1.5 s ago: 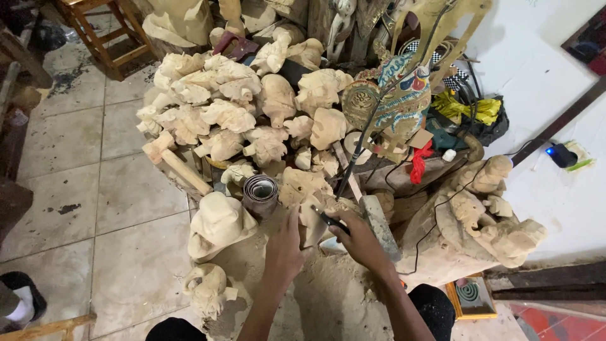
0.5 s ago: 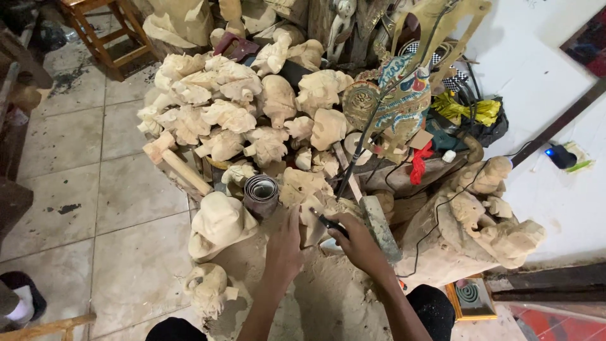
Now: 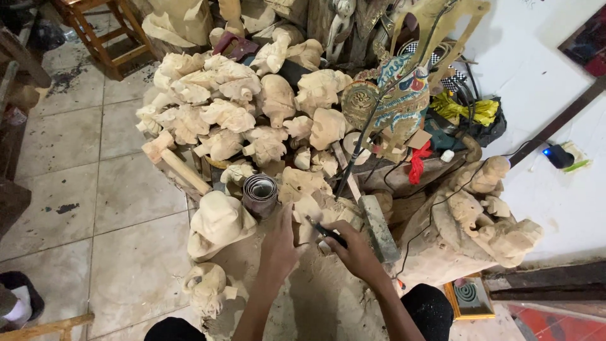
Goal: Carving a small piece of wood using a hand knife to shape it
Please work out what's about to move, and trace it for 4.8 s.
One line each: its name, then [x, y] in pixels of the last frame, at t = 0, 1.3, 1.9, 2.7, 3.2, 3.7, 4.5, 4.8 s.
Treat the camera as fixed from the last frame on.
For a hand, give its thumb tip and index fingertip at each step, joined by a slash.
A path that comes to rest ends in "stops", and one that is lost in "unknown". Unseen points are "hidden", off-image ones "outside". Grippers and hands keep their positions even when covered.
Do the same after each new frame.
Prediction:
black handheld carving tool: [328, 233] [329, 225] [330, 220] [330, 218] [327, 222] [327, 223] [325, 221] [321, 228]
right hand: [326, 237]/[321, 227] [326, 230]/[324, 221] [328, 223]/[325, 212] [328, 222]/[325, 216] [327, 226]/[324, 223] [324, 228]/[321, 220] [323, 225]/[321, 217] [319, 232]/[315, 224]

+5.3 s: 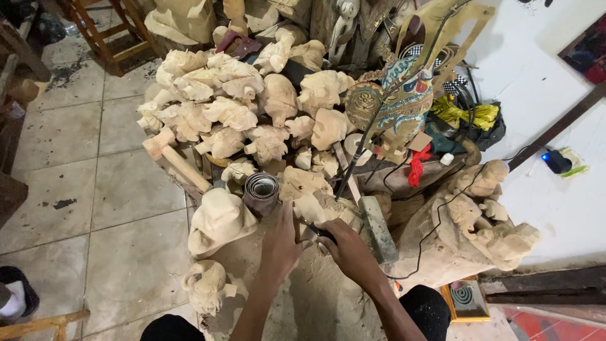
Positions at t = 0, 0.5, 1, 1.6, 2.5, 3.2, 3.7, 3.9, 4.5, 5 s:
black handheld carving tool: [321, 232] [325, 230] [330, 235] [331, 228] [329, 220] [332, 218] [333, 218] [329, 222] [329, 226] [326, 228]
right hand: [317, 237]/[314, 228] [324, 236]/[321, 226] [329, 236]/[326, 231] [331, 230]/[328, 225] [325, 224]/[323, 216] [329, 219]/[329, 212] [330, 223]/[330, 215] [327, 226]/[323, 220] [326, 228]/[322, 220] [321, 233]/[319, 222]

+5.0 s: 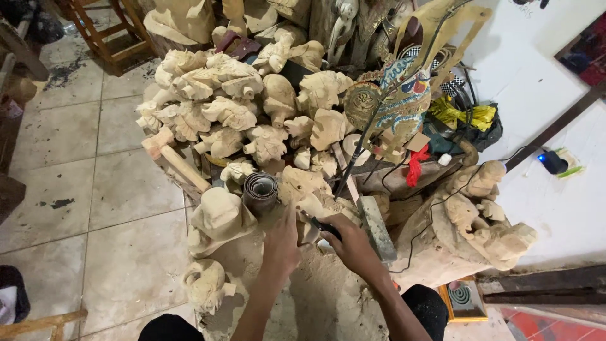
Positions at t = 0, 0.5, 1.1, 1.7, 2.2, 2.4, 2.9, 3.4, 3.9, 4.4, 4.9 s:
small carved wooden puppet head: [309, 218] [308, 218] [311, 218] [307, 218] [298, 217] [294, 220] [288, 224] [293, 225] [293, 224] [290, 227] [294, 230]
black handheld carving tool: [325, 227] [322, 225] [330, 213] [332, 224] [330, 230] [323, 229] [319, 231] [323, 233] stops
left hand: [316, 250]/[289, 197] [313, 246]/[289, 200] [314, 249]/[293, 201] [307, 244]/[295, 196] [300, 236]/[283, 196] [294, 242]/[282, 196] [295, 239]/[280, 205] [303, 240]/[290, 208] [299, 239]/[285, 207] [293, 239]/[279, 208] [302, 247]/[283, 213]
right hand: [320, 232]/[318, 221] [320, 228]/[318, 220] [329, 219]/[326, 208] [329, 228]/[328, 219] [326, 235]/[323, 221] [322, 236]/[319, 221] [316, 237]/[311, 225] [320, 237]/[317, 226] [322, 237]/[319, 224] [316, 239]/[312, 226] [322, 239]/[319, 224]

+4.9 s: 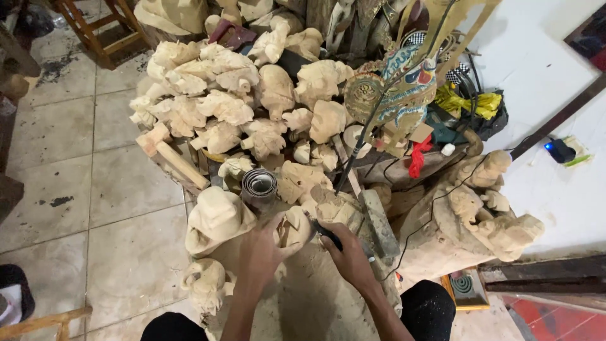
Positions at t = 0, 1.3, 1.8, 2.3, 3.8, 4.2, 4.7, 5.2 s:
small carved wooden puppet head: [294, 228] [295, 226] [296, 226] [296, 226] [304, 219] [295, 219] [287, 226] [288, 224]
black handheld carving tool: [326, 233] [326, 231] [326, 228] [324, 229] [335, 222] [334, 221] [326, 232] [331, 238]
left hand: [302, 246]/[282, 211] [306, 242]/[284, 207] [297, 241]/[284, 214] [297, 244]/[285, 215] [303, 226]/[296, 222] [306, 235]/[285, 207] [298, 236]/[277, 205] [300, 242]/[284, 213]
right hand: [322, 238]/[319, 222] [322, 236]/[319, 219] [322, 229]/[317, 215] [322, 231]/[319, 219] [336, 227]/[329, 219] [333, 226]/[327, 212] [324, 236]/[319, 224] [329, 243]/[322, 231]

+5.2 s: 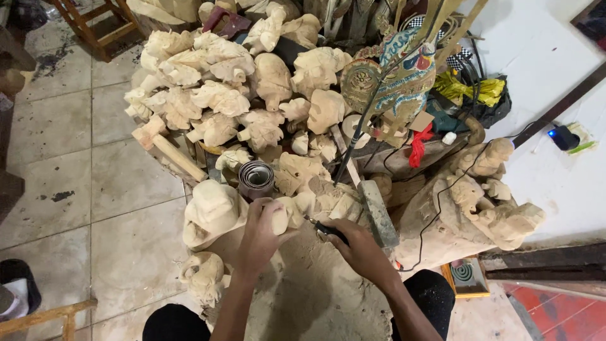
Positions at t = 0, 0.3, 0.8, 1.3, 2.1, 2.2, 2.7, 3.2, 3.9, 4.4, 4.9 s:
right hand: [327, 235]/[321, 223] [320, 236]/[315, 222] [322, 238]/[317, 226] [320, 238]/[313, 226] [319, 241]/[313, 228] [319, 241]/[314, 228] [318, 241]/[312, 228] [317, 234]/[314, 227] [319, 228]/[312, 218] stops

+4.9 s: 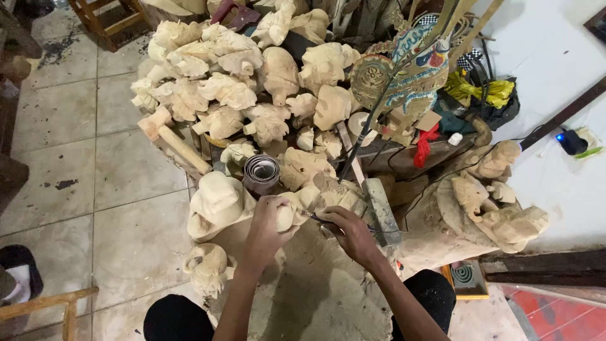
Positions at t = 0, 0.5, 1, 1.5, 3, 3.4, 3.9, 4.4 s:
right hand: [325, 223]/[320, 218] [326, 229]/[319, 221] [327, 226]/[320, 217] [323, 226]/[317, 221] [330, 226]/[322, 218] [323, 235]/[318, 221] stops

